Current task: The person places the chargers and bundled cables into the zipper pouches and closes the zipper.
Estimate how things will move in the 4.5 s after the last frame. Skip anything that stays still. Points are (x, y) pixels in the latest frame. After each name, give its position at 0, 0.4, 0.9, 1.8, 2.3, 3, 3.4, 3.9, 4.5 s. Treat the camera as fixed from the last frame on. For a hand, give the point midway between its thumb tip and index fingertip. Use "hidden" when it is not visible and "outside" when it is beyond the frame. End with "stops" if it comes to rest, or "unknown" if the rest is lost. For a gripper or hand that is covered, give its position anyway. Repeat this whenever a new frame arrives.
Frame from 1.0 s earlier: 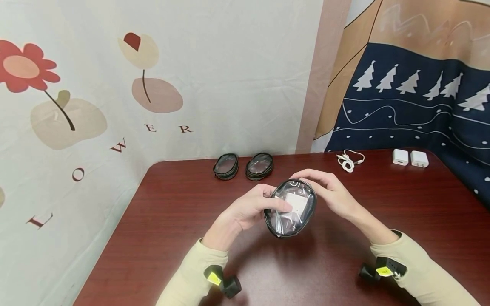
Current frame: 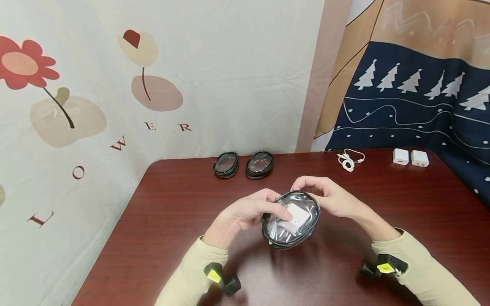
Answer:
clear zipper pouch with black trim: (292, 219) (292, 216) (290, 213) (283, 201) (279, 196) (274, 190) (272, 185) (281, 203) (284, 205)
left hand: (283, 217) (283, 213) (283, 210) (276, 198) (271, 193) (266, 185) (265, 181) (276, 196) (278, 199)
right hand: (290, 198) (292, 195) (297, 191) (304, 187) (303, 186) (297, 188) (288, 198) (296, 192) (296, 193)

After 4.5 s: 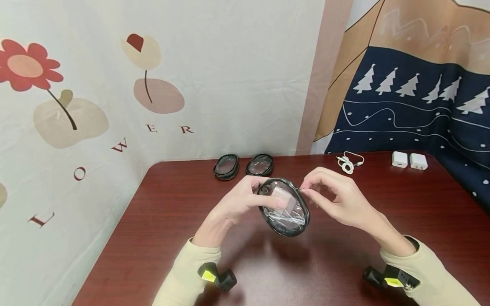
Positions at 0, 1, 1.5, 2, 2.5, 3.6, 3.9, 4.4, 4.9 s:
clear zipper pouch with black trim: (284, 207) (275, 187) (270, 180) (272, 182) (281, 206) (280, 188) (278, 185) (276, 183) (275, 182)
left hand: (278, 201) (267, 180) (261, 172) (263, 176) (274, 202) (269, 181) (269, 178) (267, 176) (265, 176)
right hand: (296, 194) (302, 193) (298, 196) (300, 194) (302, 191) (306, 189) (304, 191) (300, 192) (294, 196)

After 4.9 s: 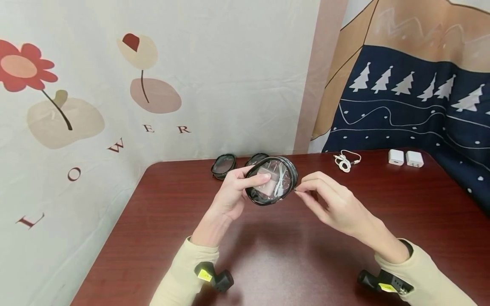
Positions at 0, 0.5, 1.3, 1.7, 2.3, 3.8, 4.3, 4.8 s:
clear zipper pouch with black trim: (272, 180) (273, 182) (274, 177) (274, 169) (269, 158) (278, 158) (284, 162) (290, 167)
left hand: (262, 175) (265, 176) (265, 171) (266, 165) (261, 155) (269, 155) (275, 162) (280, 168)
right hand: (291, 194) (289, 194) (296, 182) (298, 177) (302, 172) (319, 158) (321, 157) (323, 156)

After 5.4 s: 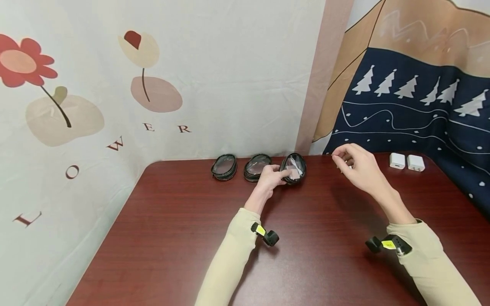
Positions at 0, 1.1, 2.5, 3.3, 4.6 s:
coiled white cable: (345, 166) (345, 166) (344, 166) (341, 172) (340, 176)
left hand: (282, 170) (277, 170) (260, 162) (254, 167) (252, 167)
right hand: (330, 157) (340, 154) (342, 166) (339, 173) (337, 180)

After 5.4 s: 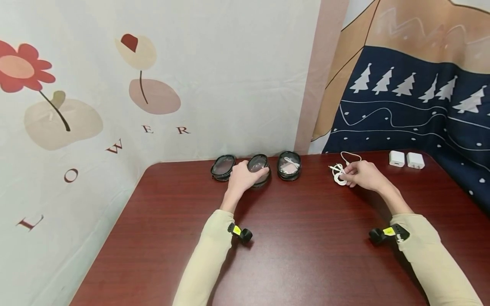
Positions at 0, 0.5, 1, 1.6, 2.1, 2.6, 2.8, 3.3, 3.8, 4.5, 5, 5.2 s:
clear zipper pouch with black trim: (259, 170) (260, 166) (263, 166) (267, 166) (269, 167) (271, 170) (272, 171) (273, 174) (275, 178) (280, 182) stops
coiled white cable: (338, 174) (338, 173) (336, 171) (333, 167) (329, 165) (325, 165) (323, 165) (318, 165) (310, 169) (301, 175) stops
left hand: (252, 166) (254, 166) (256, 166) (258, 162) (260, 164) (263, 166) (264, 169) (264, 170) (266, 174) (270, 177) stops
right hand: (336, 177) (336, 176) (334, 174) (332, 170) (327, 168) (323, 167) (321, 166) (316, 167) (308, 173) (299, 180) stops

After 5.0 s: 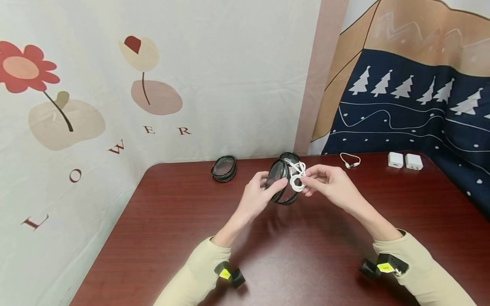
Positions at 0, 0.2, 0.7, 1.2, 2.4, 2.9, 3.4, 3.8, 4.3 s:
coiled white cable: (297, 177) (297, 177) (299, 179) (295, 183) (294, 187) (292, 187) stops
right hand: (296, 181) (296, 180) (295, 181) (292, 187) (292, 189) (293, 183) (302, 173) (322, 158) (340, 150)

